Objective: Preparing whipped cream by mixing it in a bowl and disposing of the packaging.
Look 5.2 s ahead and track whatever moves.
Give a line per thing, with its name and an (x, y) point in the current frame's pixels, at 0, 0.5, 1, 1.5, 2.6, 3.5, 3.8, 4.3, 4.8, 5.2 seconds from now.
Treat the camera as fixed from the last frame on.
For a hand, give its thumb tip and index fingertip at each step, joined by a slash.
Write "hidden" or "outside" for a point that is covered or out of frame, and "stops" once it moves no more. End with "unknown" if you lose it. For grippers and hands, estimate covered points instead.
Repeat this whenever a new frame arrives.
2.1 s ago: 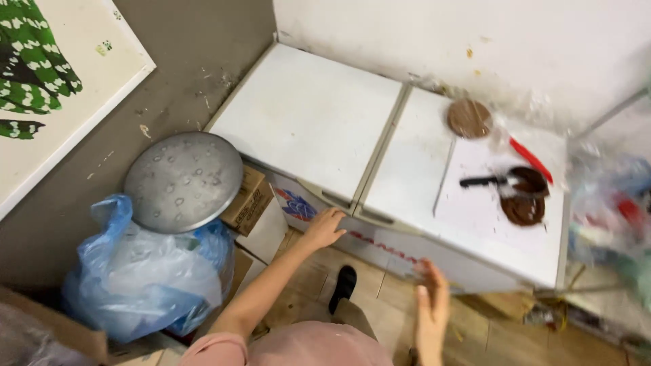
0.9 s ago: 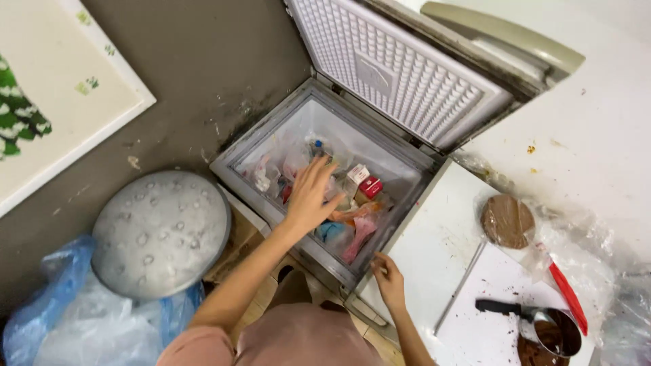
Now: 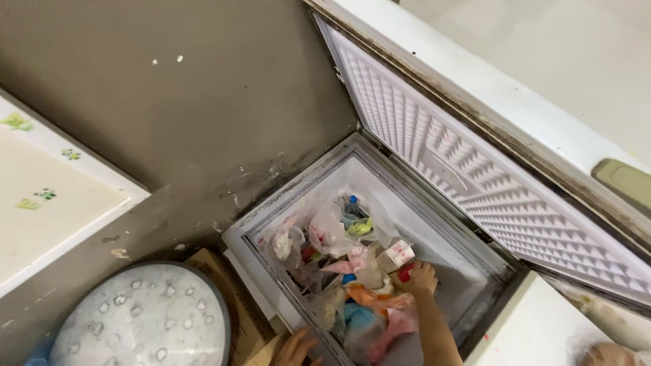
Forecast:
red-topped brown carton: (405, 274) (467, 358) outside hidden hidden hidden hidden hidden hidden hidden
white carton with red print: (395, 257) (395, 257) (395, 257) (395, 257) (395, 257) (395, 257) (395, 257) (395, 257) (410, 274) (405, 282)
left hand: (319, 354)/(316, 338) outside outside unknown
right hand: (398, 279)/(419, 263) outside/(495, 344) outside unknown

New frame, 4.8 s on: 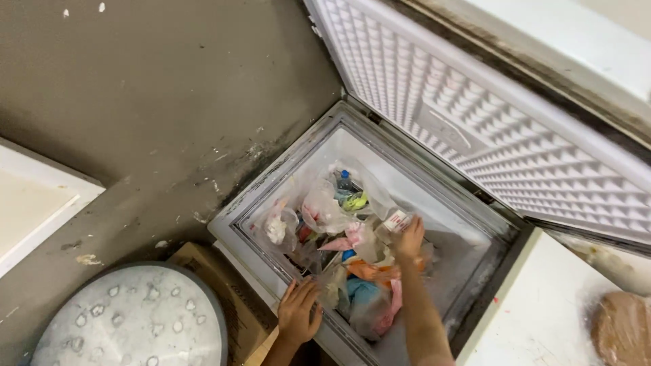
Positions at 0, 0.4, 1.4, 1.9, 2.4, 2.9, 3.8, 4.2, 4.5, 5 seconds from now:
white carton with red print: (393, 226) (387, 232) outside stops
beige tray with colored piping bags: (378, 277) (378, 277) (378, 277) (397, 281) (373, 260) (381, 264) (334, 217) stops
left hand: (319, 304)/(317, 289) (318, 301)/(318, 289) (319, 307)/(318, 293) (323, 291)/(317, 277) (323, 289)/(321, 278) (320, 290)/(317, 281) (319, 293)/(318, 288) (323, 287)/(320, 282) stops
right hand: (390, 235)/(415, 219) (381, 240)/(401, 231) outside (397, 278)/(406, 270) (389, 274)/(384, 274) (404, 282)/(403, 288) (327, 217)/(335, 217) (381, 254)/(384, 254) (342, 257)/(343, 250) (369, 233)/(367, 232)

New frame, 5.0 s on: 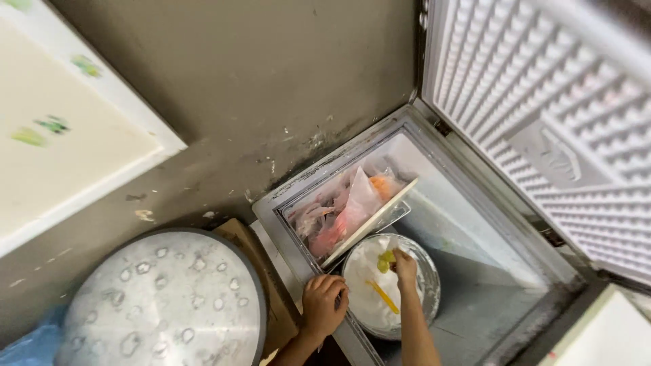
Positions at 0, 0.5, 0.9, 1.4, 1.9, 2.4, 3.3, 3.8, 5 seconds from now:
yellow piping bag: (387, 260) (360, 164) (313, 234) (318, 234) stops
left hand: (345, 292)/(343, 290) (331, 318)/(329, 306) outside outside outside outside outside outside outside
right hand: (394, 247)/(392, 246) (376, 196)/(371, 189) (299, 273)/(303, 265) (358, 320)/(355, 303) outside unknown

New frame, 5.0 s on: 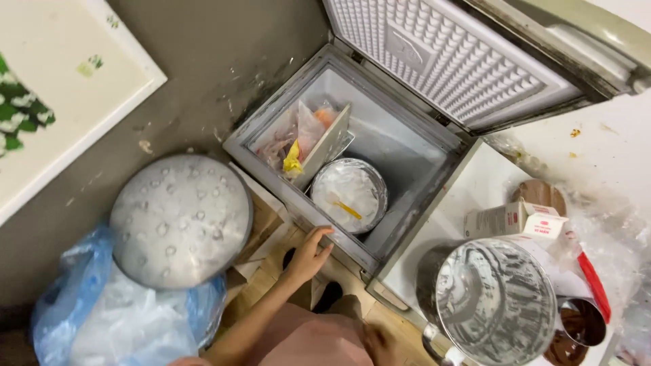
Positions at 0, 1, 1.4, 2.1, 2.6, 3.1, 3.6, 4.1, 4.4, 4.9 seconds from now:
yellow-handled spatula: (347, 208) (349, 207) (347, 209) (338, 198) (338, 197) (337, 195) (337, 194) (365, 168) (377, 177) (459, 321)
left hand: (332, 245)/(333, 232) (332, 175)/(329, 161) (334, 180)/(330, 166) (375, 139)/(368, 121) (345, 148)/(342, 142) (348, 134)/(348, 131) (347, 128)/(347, 127) (349, 116)/(349, 109) (345, 132)/(344, 124) (380, 176)/(382, 165)
right hand: (375, 326)/(373, 323) (363, 209)/(364, 208) (358, 213)/(363, 210) (352, 203)/(359, 202) (365, 171)/(370, 173) (348, 186)/(347, 187) (340, 191)/(337, 195) (365, 172)/(359, 175) (369, 183)/(366, 181) (427, 338)/(430, 347)

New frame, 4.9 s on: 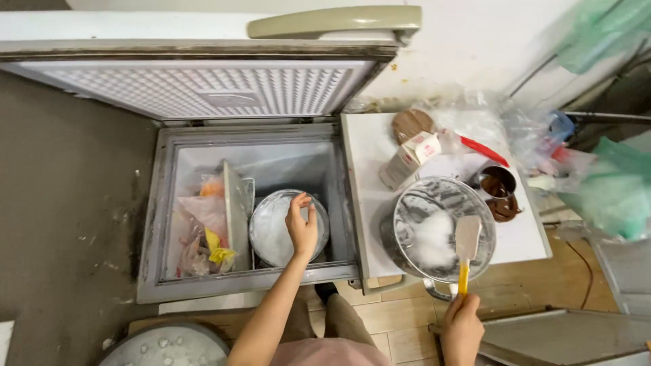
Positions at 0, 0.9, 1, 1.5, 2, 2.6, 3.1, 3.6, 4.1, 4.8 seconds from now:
yellow-handled spatula: (465, 259) hidden hidden hidden hidden (289, 216) (321, 188) (476, 263) (321, 181) (303, 204)
left hand: (310, 205)/(303, 195) (263, 171)/(257, 164) (262, 166)/(260, 162) (272, 168)/(272, 166) (276, 167)/(273, 163) (265, 169)/(262, 166) (273, 163)/(273, 165) (294, 228)/(302, 231) (285, 202)/(290, 201) (252, 219)/(242, 215)
right hand: (461, 300)/(469, 303) (313, 198)/(315, 199) (308, 196)/(310, 197) (298, 194)/(303, 195) (303, 213)/(308, 214) (294, 215)/(296, 220) (326, 211)/(322, 212) (468, 293)/(480, 287) (338, 202)/(339, 201) (305, 202)/(303, 196)

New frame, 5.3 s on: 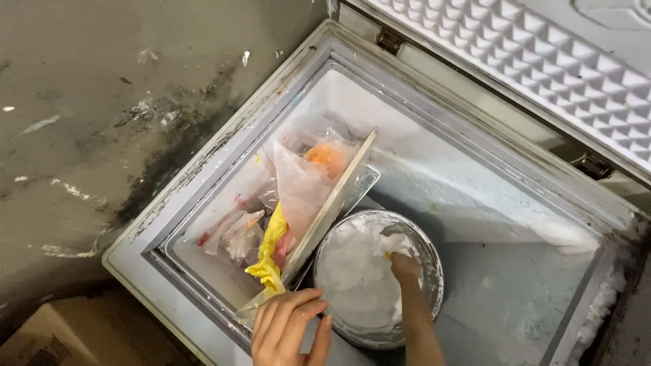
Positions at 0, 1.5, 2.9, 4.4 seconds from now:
yellow-handled spatula: (390, 255) hidden hidden (421, 252)

